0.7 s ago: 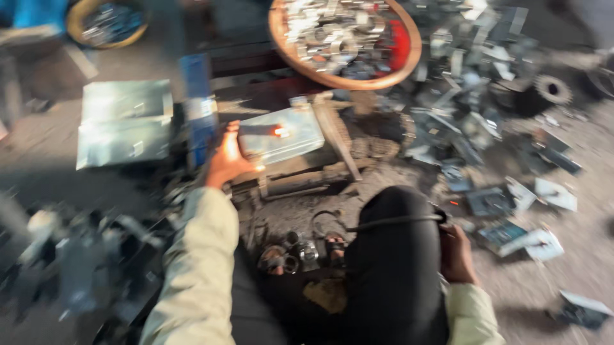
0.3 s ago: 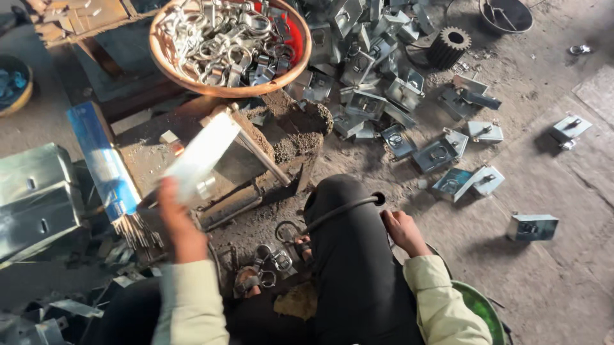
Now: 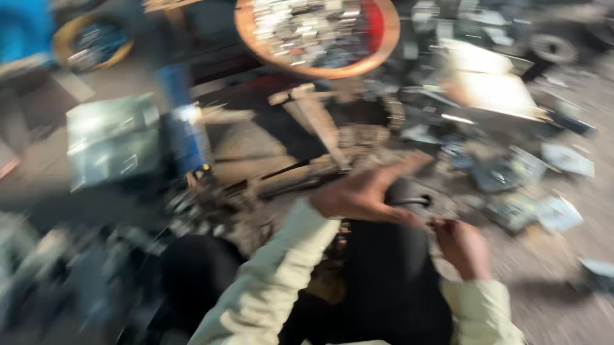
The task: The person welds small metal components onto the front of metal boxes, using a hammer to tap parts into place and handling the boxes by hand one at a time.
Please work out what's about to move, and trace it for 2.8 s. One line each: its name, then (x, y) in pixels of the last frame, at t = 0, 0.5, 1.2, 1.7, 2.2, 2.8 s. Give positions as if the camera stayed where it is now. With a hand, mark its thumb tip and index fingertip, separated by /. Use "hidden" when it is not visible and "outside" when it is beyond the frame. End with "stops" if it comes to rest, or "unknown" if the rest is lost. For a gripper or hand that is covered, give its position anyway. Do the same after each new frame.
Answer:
slotted sheet-metal box: hidden outside (91, 315) (262, 168) (278, 161) (283, 156)
left hand: (403, 219)/(409, 156) (147, 310)/(112, 313) outside (278, 178)/(263, 161) (314, 168)/(296, 151) (314, 155)/(302, 145)
right hand: (437, 220)/(442, 233) (366, 188)/(367, 183) (354, 160)/(353, 154) (320, 148)/(320, 141) (330, 49)/(347, 33) (359, 55)/(360, 45)

